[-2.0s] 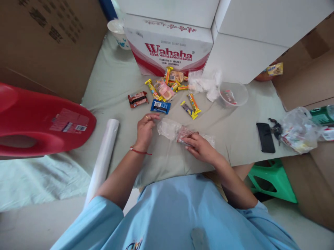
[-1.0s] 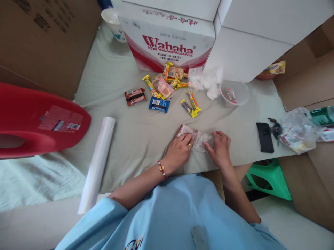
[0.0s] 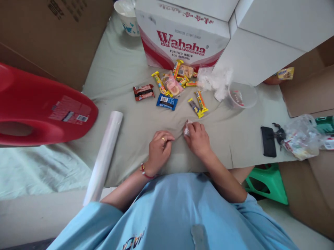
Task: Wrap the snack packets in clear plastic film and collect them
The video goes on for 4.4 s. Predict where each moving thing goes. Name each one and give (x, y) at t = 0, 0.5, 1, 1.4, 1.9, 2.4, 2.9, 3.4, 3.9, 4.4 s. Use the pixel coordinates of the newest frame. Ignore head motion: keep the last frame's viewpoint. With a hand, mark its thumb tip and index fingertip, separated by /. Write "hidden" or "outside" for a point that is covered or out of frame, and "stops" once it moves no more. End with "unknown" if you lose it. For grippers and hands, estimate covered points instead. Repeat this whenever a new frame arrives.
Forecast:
dark red snack packet: (187, 130) (195, 128) (220, 106) (235, 93) (239, 93) stops
clear plastic film sheet: (187, 131) (195, 131) (220, 108) (235, 94) (239, 93) stops
clear plastic film sheet: (210, 79) (210, 79) (210, 79) (210, 79) (212, 78) (209, 95) (201, 124) (198, 131) (199, 124) (193, 133)
left hand: (169, 139)/(175, 141) (197, 129)/(192, 123) (194, 126)/(192, 124) (194, 129)/(194, 126) (193, 130)/(194, 128) (195, 125)/(193, 124) (185, 120)/(186, 119) (181, 125)/(182, 118) (198, 129)/(195, 132) (183, 121)/(179, 128)
right hand: (185, 135)/(185, 126) (200, 129)/(199, 123) unknown

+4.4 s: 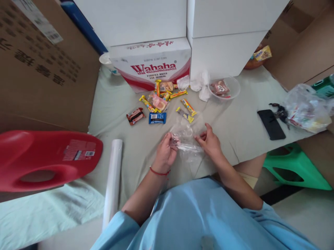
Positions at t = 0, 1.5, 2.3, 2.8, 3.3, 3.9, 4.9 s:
clear plastic film sheet: (187, 139) (180, 151) stops
pink snack packet: (159, 102) (159, 102) (184, 138) (183, 138) (178, 140) (184, 138) (182, 146)
left hand: (172, 131)/(171, 138) (173, 146)/(172, 134) (170, 144)/(167, 131) (171, 143)/(169, 132) (171, 142)/(169, 131) (167, 146)/(163, 134) (165, 174)/(170, 170)
right hand: (196, 135)/(203, 124) (174, 104)/(176, 102) (188, 132)/(190, 135) (187, 141)/(180, 138) (184, 142)/(177, 140) (196, 142)/(190, 137) (184, 159)/(175, 151)

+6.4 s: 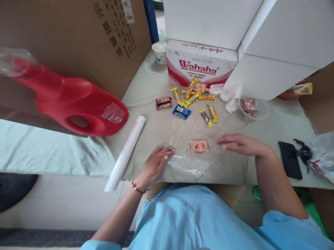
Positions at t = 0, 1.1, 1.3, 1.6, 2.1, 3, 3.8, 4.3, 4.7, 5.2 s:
clear plastic film sheet: (192, 149) (192, 149) (192, 149) (192, 149) (194, 149) (190, 138) (190, 137) (188, 138) (196, 145) (193, 145)
blue snack packet: (182, 112) (198, 146) stops
left hand: (167, 157)/(172, 163) (171, 162)/(178, 157) (170, 164)/(178, 158) (170, 165)/(178, 158) (171, 167)/(174, 167) (172, 137)/(171, 142) (196, 150)/(201, 145) (197, 151)/(200, 148) (180, 145)/(186, 139) (174, 143)/(175, 147)
right hand: (222, 148)/(215, 145) (198, 151)/(195, 140) (197, 152)/(194, 141) (196, 149)/(194, 138) (218, 180)/(215, 168) (209, 141)/(203, 139) (198, 126)/(196, 114) (199, 141)/(196, 141) (199, 149)/(191, 147) (199, 150)/(190, 147)

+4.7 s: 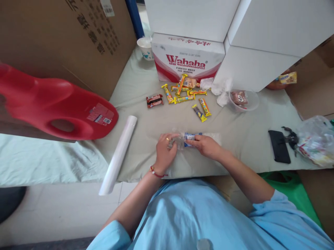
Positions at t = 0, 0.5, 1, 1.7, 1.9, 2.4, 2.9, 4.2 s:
clear plastic film sheet: (190, 140) (188, 141) (190, 141) (200, 138) (199, 139) (186, 134) (186, 134) hidden
blue snack packet: (192, 140) (193, 140) (192, 139) (192, 137) (192, 137) (186, 134) (188, 134) hidden
left hand: (174, 142)/(180, 135) (168, 140)/(169, 144) (177, 142)/(175, 143) (193, 149)/(197, 138) (192, 149)/(197, 139) (191, 153)/(195, 143) (177, 147)/(180, 143) (173, 157)/(174, 150)
right hand: (194, 144)/(185, 143) (193, 145)/(185, 142) (192, 150)/(186, 146) (211, 137)/(213, 130) (211, 138)/(213, 138) (190, 132)/(188, 133) (191, 138)/(188, 131) unknown

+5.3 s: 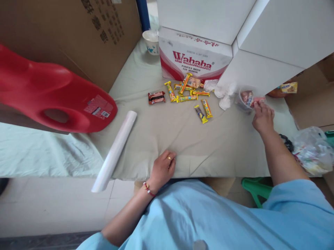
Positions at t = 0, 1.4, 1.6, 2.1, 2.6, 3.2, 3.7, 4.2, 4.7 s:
clear plastic film sheet: (229, 88) (220, 126) (203, 141) (196, 142) (192, 143) (188, 147) (192, 152) (197, 150) (194, 149)
left hand: (173, 159)/(178, 157) (177, 155)/(180, 157) (191, 151)/(190, 153) (185, 143)/(181, 147) (189, 142)/(186, 145) (185, 143)/(182, 148) (193, 154)/(188, 155) (174, 143)/(170, 145) (169, 144)/(163, 145)
right hand: (255, 115)/(254, 103) (234, 134)/(232, 136) (217, 151)/(214, 154) (205, 158)/(201, 161) (202, 165)/(198, 166) (197, 155)/(198, 149) (201, 147)/(199, 151) (209, 144)/(209, 146) (218, 147)/(219, 143)

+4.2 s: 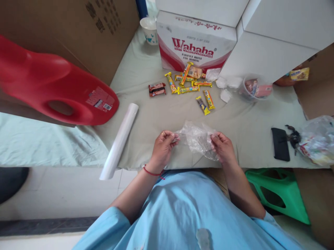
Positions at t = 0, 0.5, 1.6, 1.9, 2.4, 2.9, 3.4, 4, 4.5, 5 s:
clear plastic film sheet: (198, 139) (196, 138) (186, 136) (188, 134) (184, 133) stops
orange snack packet: (195, 72) (195, 72) (195, 72) (195, 72) (195, 72) (195, 72) (196, 71) (210, 94) (189, 130) (196, 125)
left hand: (176, 134)/(172, 136) (171, 134)/(165, 135) (161, 112)/(159, 105) (174, 140)/(180, 133) (160, 148)/(162, 134) (177, 126)/(180, 116) (172, 125)/(174, 115) stops
right hand: (211, 135)/(212, 137) (221, 137)/(221, 134) (205, 117)/(206, 115) (209, 113)/(210, 111) (200, 142)/(198, 126) (197, 147)/(191, 137) (199, 75)/(200, 68) (216, 97)/(218, 95) (192, 137)/(187, 125) (196, 132)/(192, 121)

